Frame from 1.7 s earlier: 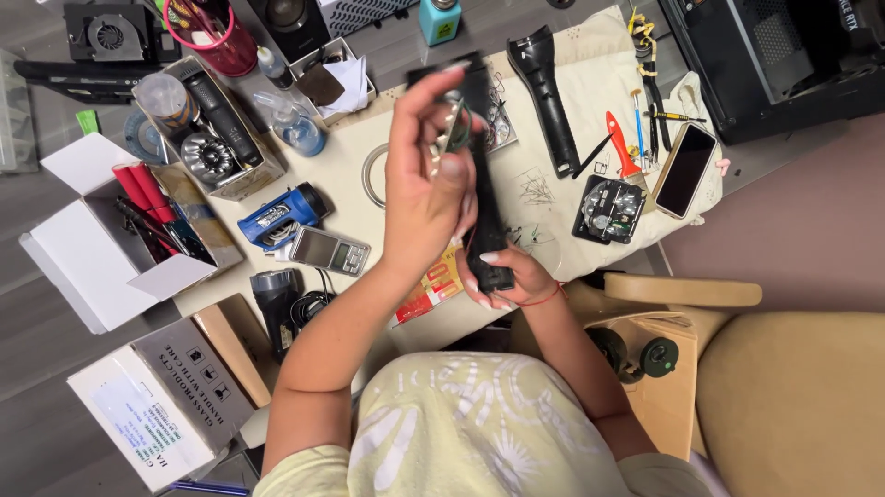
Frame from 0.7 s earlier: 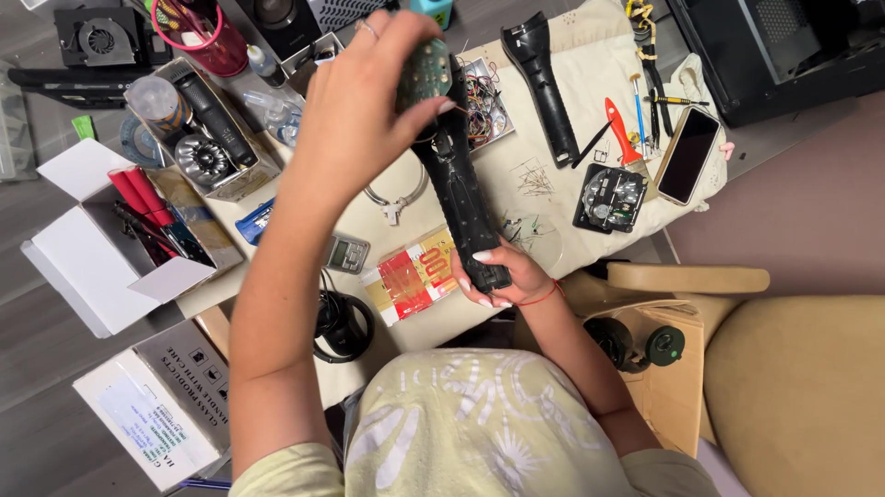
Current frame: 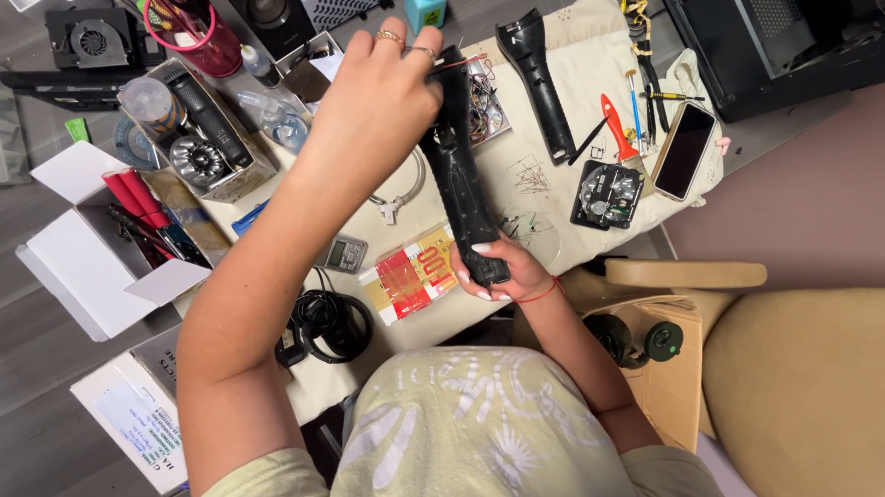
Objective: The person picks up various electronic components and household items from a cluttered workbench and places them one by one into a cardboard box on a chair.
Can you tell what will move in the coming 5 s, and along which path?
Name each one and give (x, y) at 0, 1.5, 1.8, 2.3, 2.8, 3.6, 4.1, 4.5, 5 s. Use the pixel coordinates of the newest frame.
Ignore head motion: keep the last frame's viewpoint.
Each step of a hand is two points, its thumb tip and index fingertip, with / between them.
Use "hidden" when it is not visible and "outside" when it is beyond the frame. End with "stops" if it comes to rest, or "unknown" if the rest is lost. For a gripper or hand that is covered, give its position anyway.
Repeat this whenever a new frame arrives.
black flashlight body half with wiring: (456, 179) (474, 182) (475, 167) (449, 172) (454, 184) (632, 280) (720, 399) (719, 413) (678, 428)
black ribbed flashlight casing: (536, 86) (536, 86) (536, 86) (536, 86) (543, 75) (751, 323) (769, 420) (762, 436) (716, 446)
round green LED circuit board: hidden (461, 123) (462, 116) (427, 120) (444, 132) (642, 247) hidden hidden hidden
left hand: (417, 96)/(413, 105) (489, 147)/(481, 82) (435, 126)/(400, 73) (427, 176)/(466, 146) (428, 179)/(478, 165) (619, 275)/(647, 282) (697, 388)/(712, 390) (702, 411)/(714, 407) (673, 445)/(685, 421)
right hand: (476, 247)/(465, 267) (486, 243)/(473, 267) (498, 235)/(481, 263) (534, 161)/(546, 151) (534, 129)/(561, 113) (697, 357)/(718, 316) (714, 449)/(777, 458) (709, 471)/(751, 474) (657, 461)/(677, 448)

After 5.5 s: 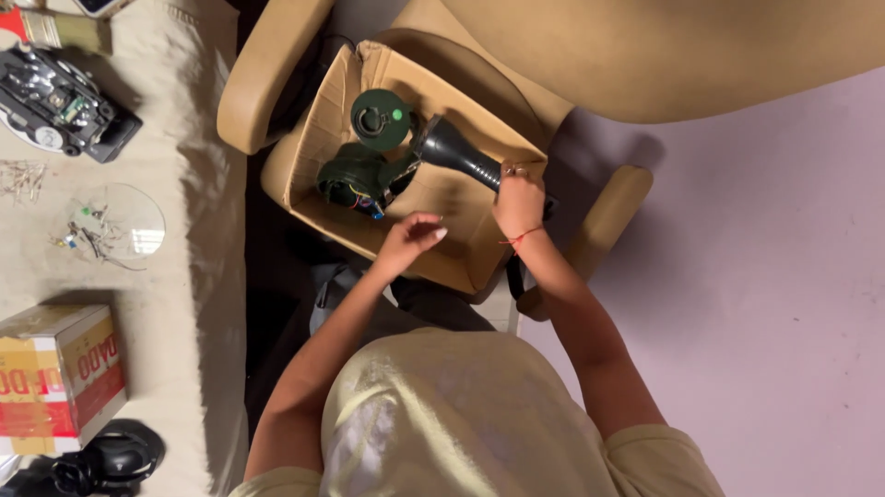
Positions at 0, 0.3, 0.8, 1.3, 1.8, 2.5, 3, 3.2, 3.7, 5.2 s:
black flashlight body half with wiring: (470, 163) (462, 149) (450, 138) (450, 135) (453, 136) (452, 131) (457, 127) (454, 126) (454, 119) (470, 135)
black ribbed flashlight casing: (470, 157) (463, 142) (451, 132) (451, 127) (454, 128) (452, 125) (457, 123) (455, 122) (454, 115) (474, 136)
round dark green lantern top: (380, 119) (380, 119) (380, 119) (380, 119) (380, 119) (369, 112) (381, 112) (380, 110) (385, 116) (397, 107)
left hand: (443, 234)/(438, 219) (442, 289)/(441, 256) (436, 291)/(438, 271) (420, 181)/(408, 154) (403, 167)/(405, 159) (385, 146)/(369, 70) (394, 141)/(389, 84) (378, 153)/(389, 84) (385, 153)/(382, 93) (406, 146)/(386, 72)
right hand: (498, 193)/(507, 167) (487, 179)/(495, 148) (473, 169)/(481, 134) (478, 169)/(485, 136) (475, 168)/(485, 134) (482, 165)/(487, 138) (486, 158)/(485, 142) (477, 162)/(482, 143) (461, 143)/(464, 113) (483, 120)/(463, 142)

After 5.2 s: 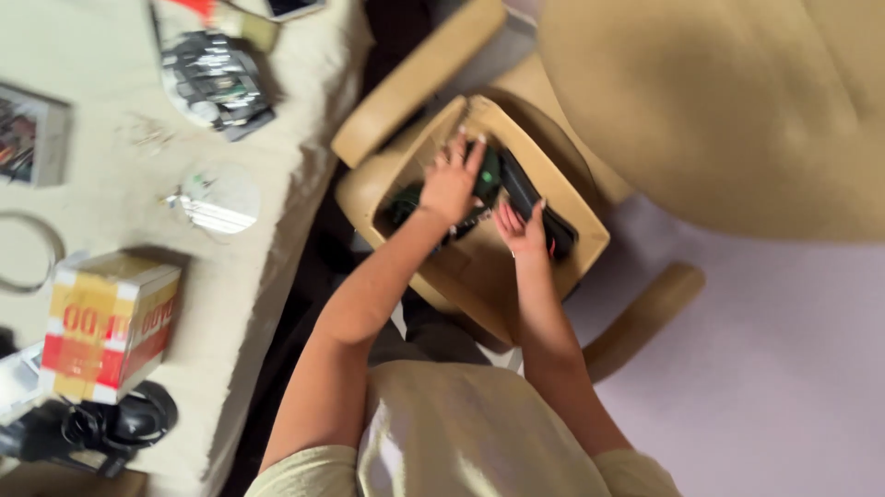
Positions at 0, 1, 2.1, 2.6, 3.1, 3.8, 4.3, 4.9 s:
ring-shaped tube lamp: (24, 251) (24, 251) outside outside (134, 184) (502, 266) (492, 253) (496, 237)
red, yellow and white carton: (113, 324) (113, 324) (89, 293) outside outside stops
left hand: (475, 205)/(480, 138) (134, 373)/(121, 351) (108, 353)/(13, 328) outside (53, 308)/outside (465, 262)/(469, 246) (468, 247)/(467, 237) (489, 253)/(468, 230)
right hand: (543, 195)/(517, 208) (78, 247)/(88, 244) outside outside (179, 194)/(187, 186) (520, 289)/(525, 284) (496, 271)/(507, 270) (499, 257)/(508, 258)

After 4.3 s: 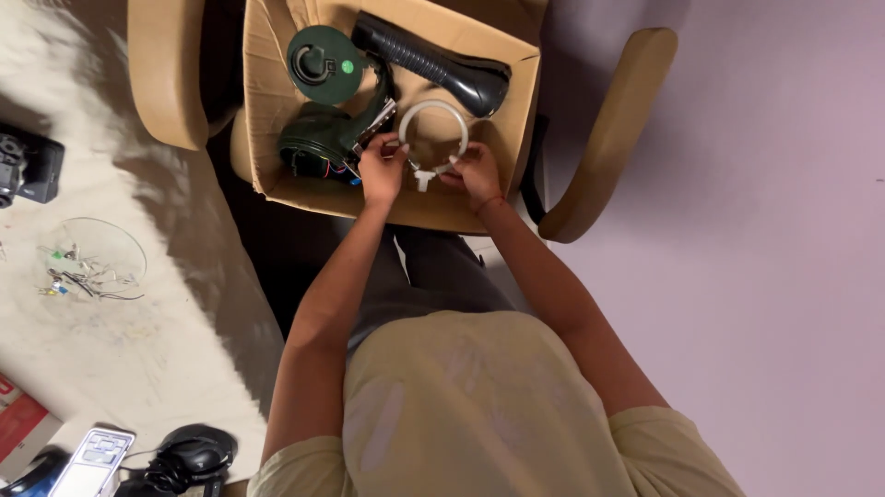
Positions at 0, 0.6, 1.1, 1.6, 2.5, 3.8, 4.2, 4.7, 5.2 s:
ring-shaped tube lamp: (433, 137) (430, 115) (416, 105) stops
silver pocket scale: (94, 464) (94, 464) (94, 464) (94, 464) (94, 464) (271, 320) (419, 208) (437, 166) (436, 167)
left hand: (404, 144)/(398, 135) (429, 139)/(397, 124) (424, 159)/(407, 142) (254, 333)/(245, 324) (232, 491)/(220, 489) (304, 347)/(281, 331) (434, 233)/(411, 213) (446, 227)/(438, 234) (448, 238)/(447, 244)
right hand: (450, 153)/(464, 143) (449, 134)/(462, 128) (442, 141)/(453, 131) (261, 253)/(259, 238) (146, 429)/(137, 416) (302, 340)/(296, 311) (430, 225)/(425, 201) (441, 167)/(433, 146) (448, 163)/(432, 149)

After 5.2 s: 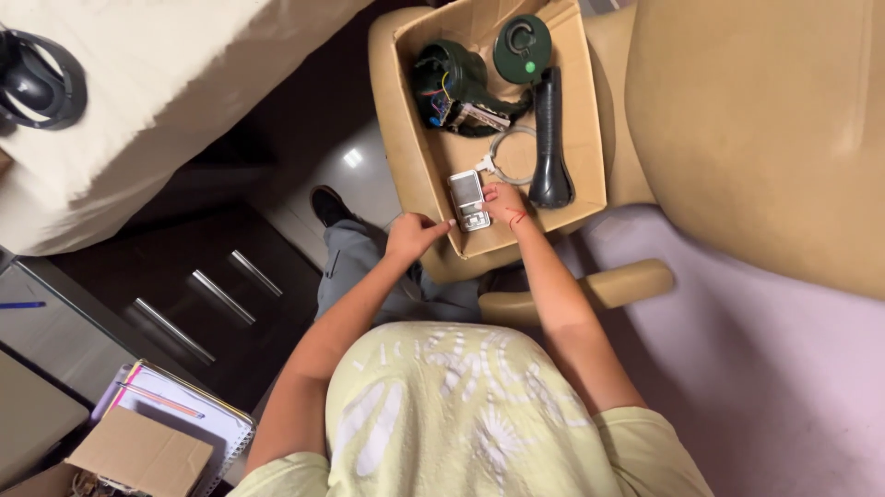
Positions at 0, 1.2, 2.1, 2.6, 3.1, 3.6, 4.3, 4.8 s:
silver pocket scale: (469, 200) hidden hidden hidden hidden (448, 130) (456, 138) (423, 123)
white rectangular LED light panel: outside outside outside outside (346, 153) (520, 178) (534, 150) (477, 135)
left hand: (454, 223)/(439, 232) (56, 219)/(61, 218) outside outside (300, 204)/(275, 135) (448, 192)/(473, 139) (458, 160)/(449, 126) (449, 144)/(406, 89)
right hand: (479, 206)/(480, 190) (286, 96)/(283, 90) (40, 121)/(27, 104) (142, 78)/(134, 52) (401, 149)/(437, 99) (560, 178)/(578, 164) (547, 133)/(571, 126) (492, 83)/(501, 89)

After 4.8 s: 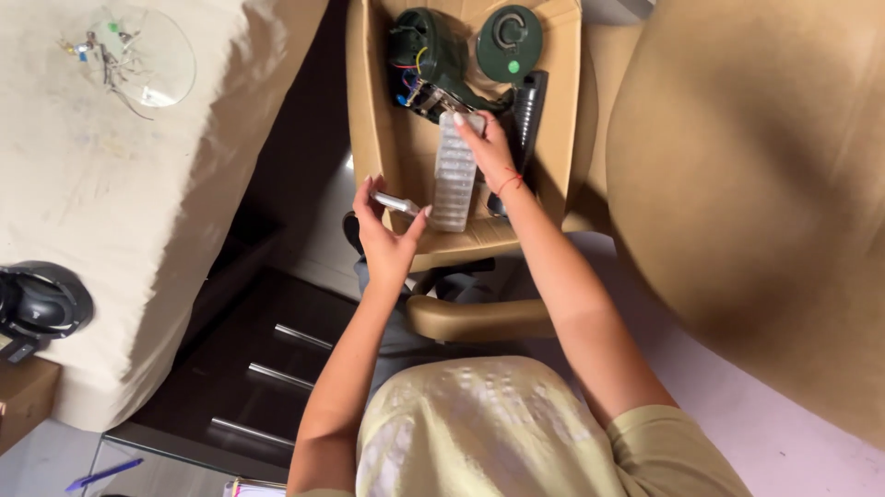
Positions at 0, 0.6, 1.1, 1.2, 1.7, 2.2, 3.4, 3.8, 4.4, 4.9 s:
silver pocket scale: (397, 204) (413, 212) (428, 185) (428, 179) (422, 177) (398, 220) hidden hidden hidden hidden
white rectangular LED light panel: (456, 171) (418, 161) (417, 141) (418, 138) (415, 150) stops
left hand: (430, 212)/(367, 179) (436, 213)/(387, 174) (448, 193)/(413, 162) (448, 192)/(414, 161) (433, 173)/(415, 156) (403, 236)/(383, 215) outside outside outside outside
right hand: (452, 117)/(464, 113) (416, 117)/(427, 117) (427, 127)/(430, 119) (429, 133)/(435, 120) (452, 142)/(458, 136) (491, 200)/(480, 198) (29, 265)/(26, 269) (6, 269)/(3, 275) outside (7, 276)/outside

